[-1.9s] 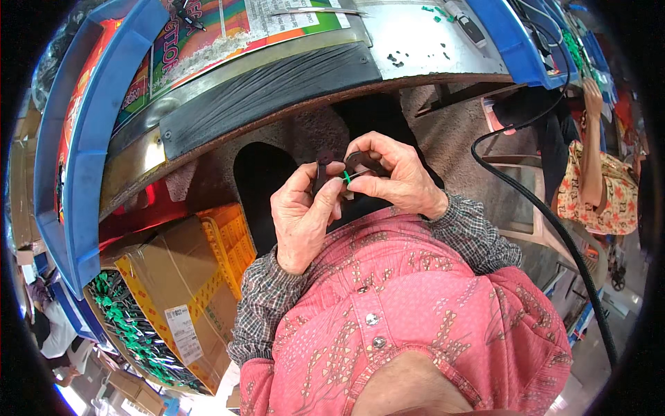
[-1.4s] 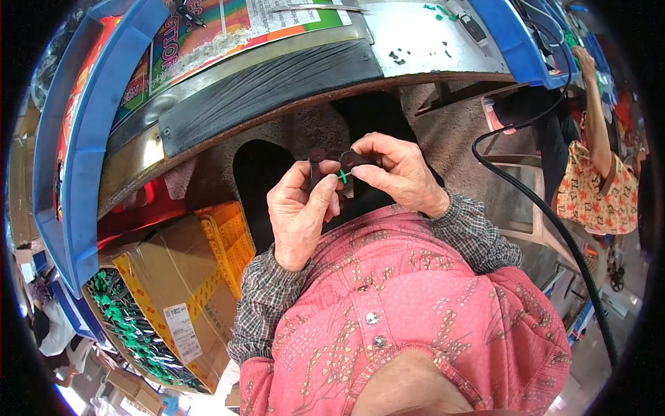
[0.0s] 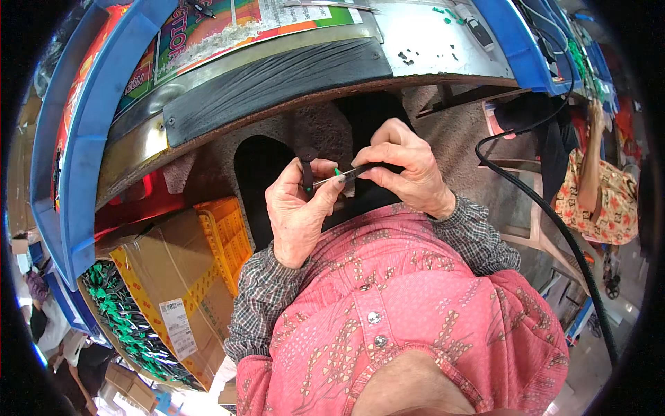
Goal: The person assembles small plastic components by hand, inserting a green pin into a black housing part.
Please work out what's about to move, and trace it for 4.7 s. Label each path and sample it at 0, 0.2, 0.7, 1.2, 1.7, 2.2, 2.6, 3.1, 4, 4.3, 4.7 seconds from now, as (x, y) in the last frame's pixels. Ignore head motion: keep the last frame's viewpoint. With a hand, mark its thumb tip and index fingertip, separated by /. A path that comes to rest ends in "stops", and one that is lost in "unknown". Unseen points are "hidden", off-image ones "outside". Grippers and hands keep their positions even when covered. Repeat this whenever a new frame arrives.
black plastic compass leg: (308, 176) (308, 176) (307, 179) (305, 181) (318, 187) (347, 177) (359, 182) (368, 170) stops
black plastic compass leg: (364, 168) (365, 169) (362, 142) (391, 143) (378, 170) (393, 159) (392, 153) stops
metal pin with green wheel: (337, 175) (338, 174) (339, 177) (338, 178) (349, 184) (364, 179) (370, 177) (370, 168) stops
left hand: (342, 179)/(334, 168) (342, 180)/(334, 168) (341, 185)/(332, 174) (340, 185)/(331, 173) (354, 194)/(344, 177) (346, 201)/(336, 183) (355, 196)/(345, 186) (361, 183)/(351, 173) stops
right hand: (368, 174)/(364, 159) (370, 177)/(360, 161) (367, 176)/(366, 146) (377, 167)/(372, 150) (362, 188)/(365, 176) (374, 175)/(375, 173) (377, 178)/(375, 171) (379, 171)/(376, 169) (381, 165)/(378, 167) stops

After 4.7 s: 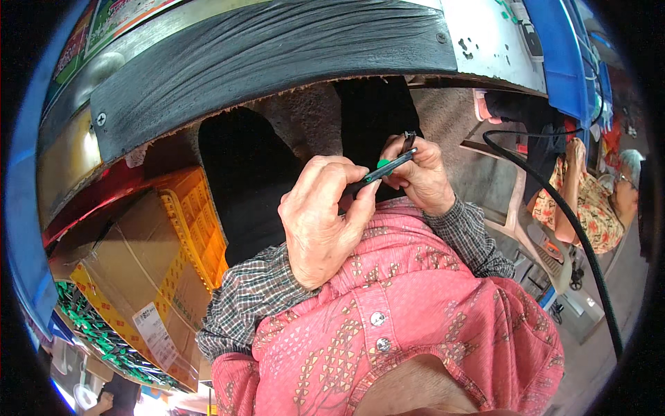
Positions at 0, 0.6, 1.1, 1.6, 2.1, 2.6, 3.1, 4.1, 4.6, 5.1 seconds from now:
black plastic compass leg: (381, 173) (362, 181) (357, 194) (332, 186) (315, 200) (317, 218) (328, 217) (346, 191) stops
black plastic compass leg: (407, 145) (413, 158) (403, 179) (400, 150) (416, 156) (443, 169) (448, 173) (438, 173) (437, 178) (436, 180)
metal pin with green wheel: (382, 164) (386, 175) (376, 190) (361, 191) (353, 201) (359, 218) (370, 215) (381, 192) stops
left hand: (369, 184)/(361, 173) (358, 195)/(350, 168) (378, 204)/(375, 179) (364, 204)/(356, 186) (356, 212)/(349, 189) (361, 232)/(354, 208) (373, 231)/(365, 205) (386, 205)/(377, 186) unknown
right hand: (394, 162)/(386, 162) (393, 167)/(391, 165) (391, 189)/(392, 180) (410, 177)/(398, 158) (414, 185)/(417, 166) (435, 195)/(422, 181) (438, 195)/(433, 173) (426, 187)/(423, 166) (420, 190)/(421, 170) (418, 190)/(420, 172)

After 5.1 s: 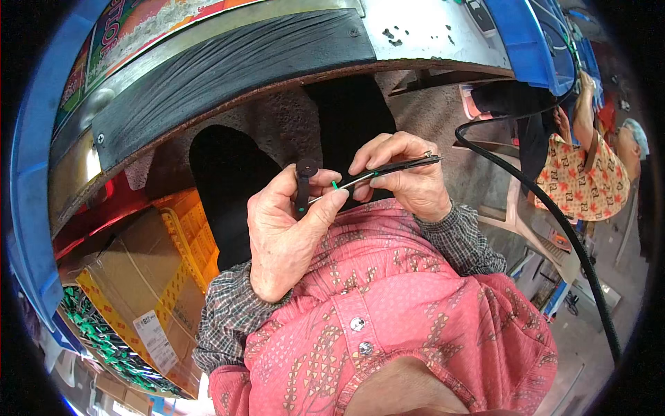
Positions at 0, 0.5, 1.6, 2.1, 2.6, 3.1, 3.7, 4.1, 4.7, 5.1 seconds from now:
black plastic compass leg: (303, 188) (302, 192) (303, 191) (308, 196) (310, 196) (316, 199) (319, 200) (326, 207) (329, 209) (312, 198)
black plastic compass leg: (391, 168) (383, 166) (370, 160) (365, 159) (361, 161) (360, 164) (357, 165) (354, 166) (352, 175) (356, 176)
left hand: (342, 197)/(333, 182) (340, 198)/(330, 182) (335, 201)/(323, 180) (332, 202)/(325, 182) (331, 203)/(325, 185) (331, 204)/(327, 187) (333, 206)/(328, 188) (334, 209)/(333, 192) (330, 207)/(330, 193) (326, 202)/(323, 184)
right hand: (374, 180)/(374, 163) (374, 178)/(368, 164) (367, 175)/(362, 164) (368, 169)/(360, 169) (364, 171)/(357, 171) (362, 171)/(358, 172) (361, 173)/(359, 175) (358, 171)/(354, 179) (354, 169)/(346, 166) (356, 161)/(341, 152)

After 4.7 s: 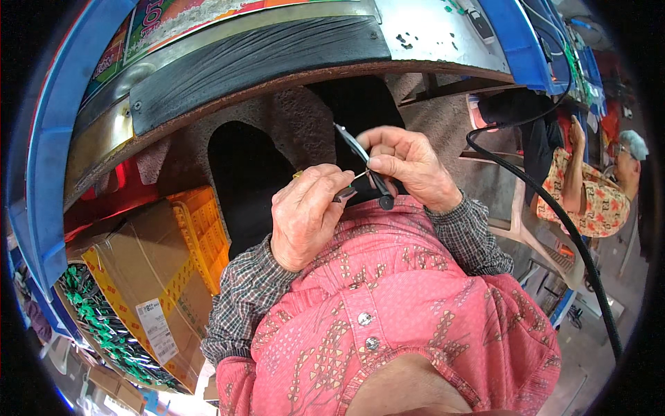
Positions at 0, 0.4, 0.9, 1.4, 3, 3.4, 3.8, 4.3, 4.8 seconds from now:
black plastic compass leg: (345, 193) (330, 183) (303, 176) (299, 165) (327, 184) (320, 189) (317, 191) stops
black plastic compass leg: (367, 164) (370, 166) (368, 153) (353, 140) (333, 116) (329, 121) (323, 124) (319, 130) (315, 134)
metal pin with green wheel: (359, 176) (343, 177) (332, 169) (330, 164) (332, 152) (328, 156) (326, 159) (323, 163) (321, 164)
left hand: (346, 194)/(347, 178) (342, 188)/(340, 169) (333, 180)/(327, 163) (327, 169)/(328, 154) (328, 166)/(303, 99) (324, 160)/(299, 97) (319, 154)/(291, 97) (313, 150)/(286, 97) (302, 141)/(283, 97)
right hand: (369, 158)/(361, 157) (371, 152)/(357, 144) (365, 160)/(354, 149) (362, 151)/(354, 149) (337, 189)/(351, 109) (336, 189)/(346, 112) (335, 195)/(339, 120) (335, 197)/(335, 125) (333, 197)/(329, 130)

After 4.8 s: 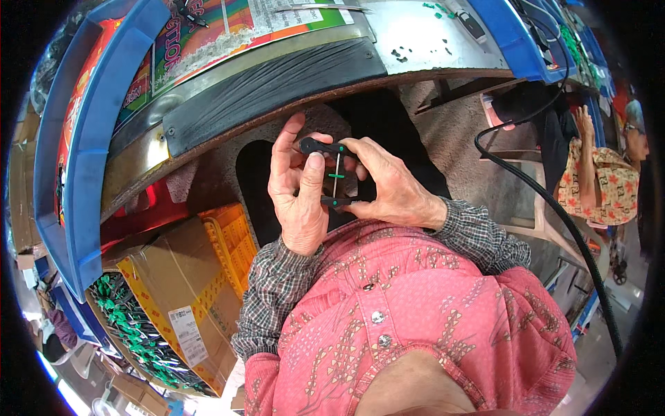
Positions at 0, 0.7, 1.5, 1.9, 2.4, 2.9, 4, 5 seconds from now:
black plastic compass leg: (332, 202) (331, 201) (330, 198) (326, 197) (329, 184) (323, 179) stops
black plastic compass leg: (329, 149) (328, 152) (333, 172) (337, 180) (339, 173) (339, 165) (338, 166) (332, 166)
metal pin with green wheel: (337, 176) (335, 178) (330, 184) (328, 186) (334, 177) (331, 172) stops
left hand: (317, 156)/(298, 119) (308, 154)/(298, 122) (295, 155)/(301, 127) (294, 151)/(305, 129) (282, 153)/(305, 135) (330, 186)/(323, 164) (328, 190)/(320, 162) (309, 166)/(309, 147)
right hand: (351, 205)/(342, 144) (351, 205)/(340, 148) (347, 203)/(337, 171) (342, 209)/(341, 185) (345, 184)/(343, 186) (344, 182)/(339, 183) (343, 183)/(336, 184) (339, 186)/(333, 187)

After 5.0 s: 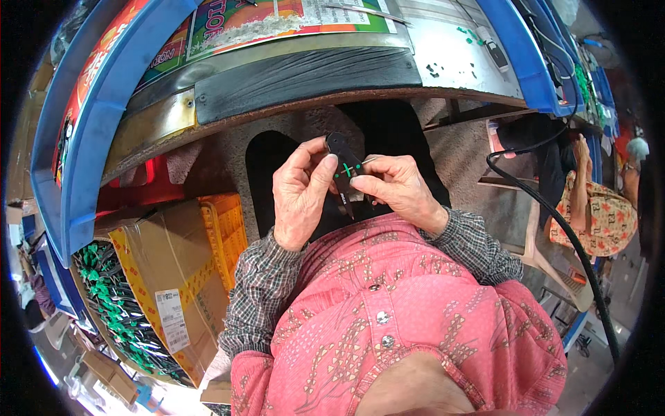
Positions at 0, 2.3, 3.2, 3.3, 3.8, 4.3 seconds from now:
black plastic compass leg: (339, 177) (340, 184) (339, 185) (340, 193) (340, 193) (338, 182)
black plastic compass leg: (354, 163) (354, 175) (353, 175) (349, 170) (347, 169) (351, 178)
metal pin with green wheel: (348, 171) (347, 178) (345, 178) (331, 184) (331, 184) (343, 179)
right hand: (358, 183)/(350, 184) (347, 176)/(348, 180) (346, 174)/(350, 179) (345, 175)/(353, 179) (347, 190)/(353, 183) (347, 196)/(343, 175)

